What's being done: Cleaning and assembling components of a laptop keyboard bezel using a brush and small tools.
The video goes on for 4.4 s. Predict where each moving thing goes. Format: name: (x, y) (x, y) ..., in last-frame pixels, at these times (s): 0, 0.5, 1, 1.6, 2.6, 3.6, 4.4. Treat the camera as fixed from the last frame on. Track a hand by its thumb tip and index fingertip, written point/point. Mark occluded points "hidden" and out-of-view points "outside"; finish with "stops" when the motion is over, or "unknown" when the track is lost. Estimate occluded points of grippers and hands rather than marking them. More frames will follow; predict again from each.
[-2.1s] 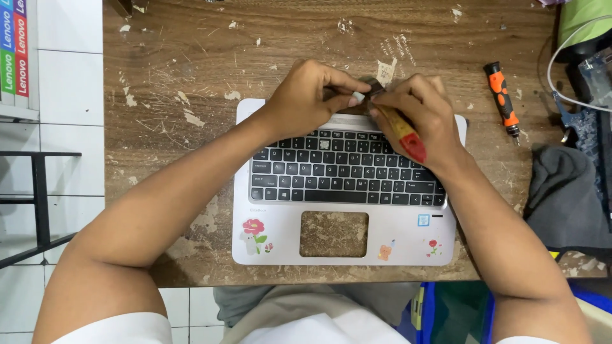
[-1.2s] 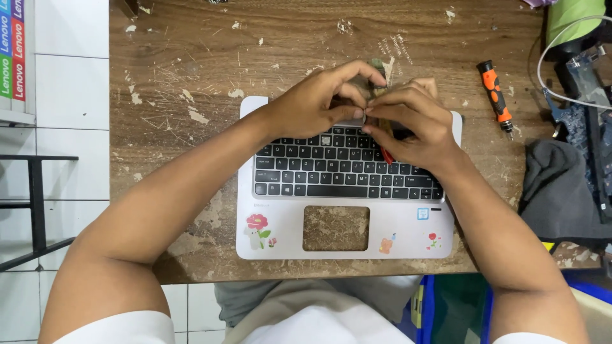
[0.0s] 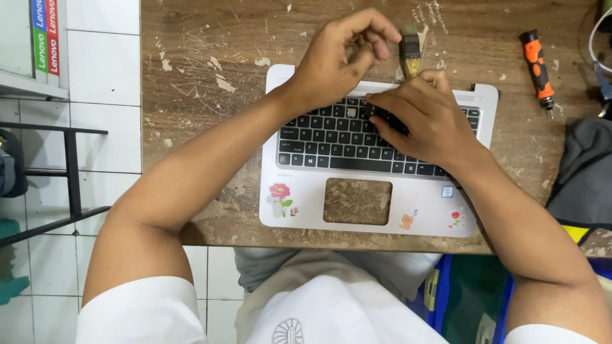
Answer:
small black keycap with white underside: (368, 110) (362, 115) (362, 112) (364, 112) (348, 115) stops
left hand: (371, 51)/(397, 42) (360, 123)/(366, 106) (363, 107)/(368, 105) (365, 121)/(357, 113) (336, 115)/(337, 107) (330, 128)/(342, 118) (334, 121)/(336, 109)
right hand: (369, 114)/(370, 100) (370, 121)/(366, 115) (360, 124)/(369, 101) (362, 107)/(364, 98) (350, 118)/(353, 116) (363, 133)/(354, 118) (373, 123)/(361, 114)

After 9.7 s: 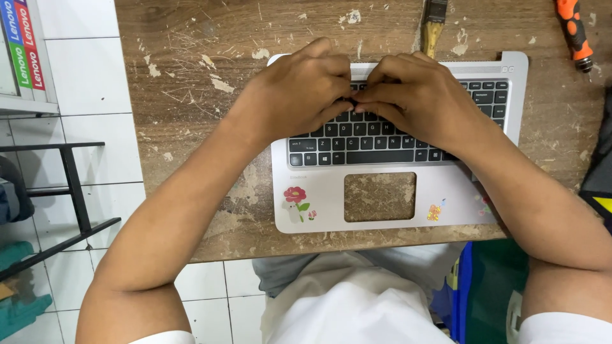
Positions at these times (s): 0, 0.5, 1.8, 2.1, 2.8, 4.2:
left hand: (351, 109)/(339, 98) (355, 107)/(339, 94) (352, 106)/(339, 101) (352, 107)/(336, 99) (354, 100)/(338, 96) (338, 96)/(342, 98)
right hand: (356, 113)/(358, 98) (356, 109)/(359, 94) (354, 94)/(361, 96) (353, 96)/(361, 97) (356, 103)/(360, 85) (346, 100)/(360, 108)

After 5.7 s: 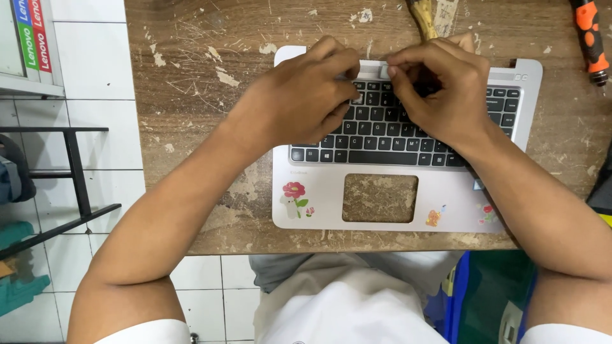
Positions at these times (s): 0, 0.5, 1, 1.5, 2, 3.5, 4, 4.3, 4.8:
wooden paintbrush with red handle tip: (425, 21) (425, 21) (425, 21) (425, 21) (419, 44) (390, 82) (383, 99) (408, 72) (379, 94)
small black keycap with white underside: (384, 71) (379, 81) (380, 86) (371, 82) (363, 71) (354, 48) stops
left hand: (344, 107)/(341, 107) (344, 110)/(347, 103) (363, 102)/(366, 80) (367, 95)/(381, 76) (363, 80)/(369, 66) (357, 61)/(364, 45) (358, 62)/(363, 50) stops
right hand: (389, 65)/(388, 64) (382, 73)/(384, 74) (381, 82)/(386, 66) (393, 69)/(407, 45) (435, 25)/(424, 13) (366, 100)/(367, 93) (361, 103)/(368, 103) (374, 91)/(377, 84) (358, 106)/(367, 101)

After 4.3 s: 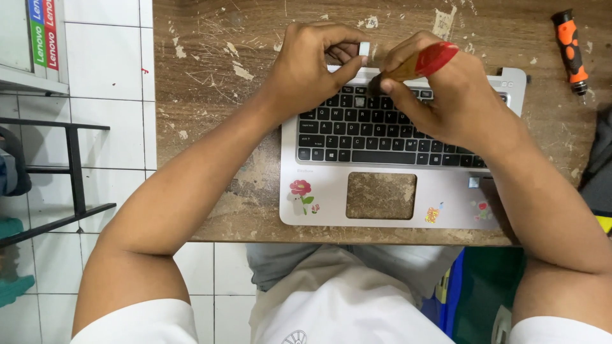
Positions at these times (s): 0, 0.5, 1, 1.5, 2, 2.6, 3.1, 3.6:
wooden paintbrush with red handle tip: (413, 66) (388, 84) (393, 72) (388, 71) (383, 84) (453, 37) (459, 51) (450, 68)
small black keycap with white underside: (364, 49) (364, 51) (365, 52) (366, 53) (365, 54) (369, 62) (362, 54) (359, 69)
left hand: (366, 61)/(372, 51) (367, 61)/(372, 52) (367, 64)/(373, 50) (365, 64)/(373, 50) (365, 64)/(373, 50) (369, 73)/(378, 63) (356, 63)/(375, 48) (355, 83)/(372, 10)
right hand: (381, 86)/(384, 80) (366, 98)/(375, 94) (373, 92)/(381, 83) (367, 93)/(373, 83) (364, 94)/(378, 91) (416, 37)/(427, 30) (415, 47)/(429, 42) (416, 67)/(428, 55)

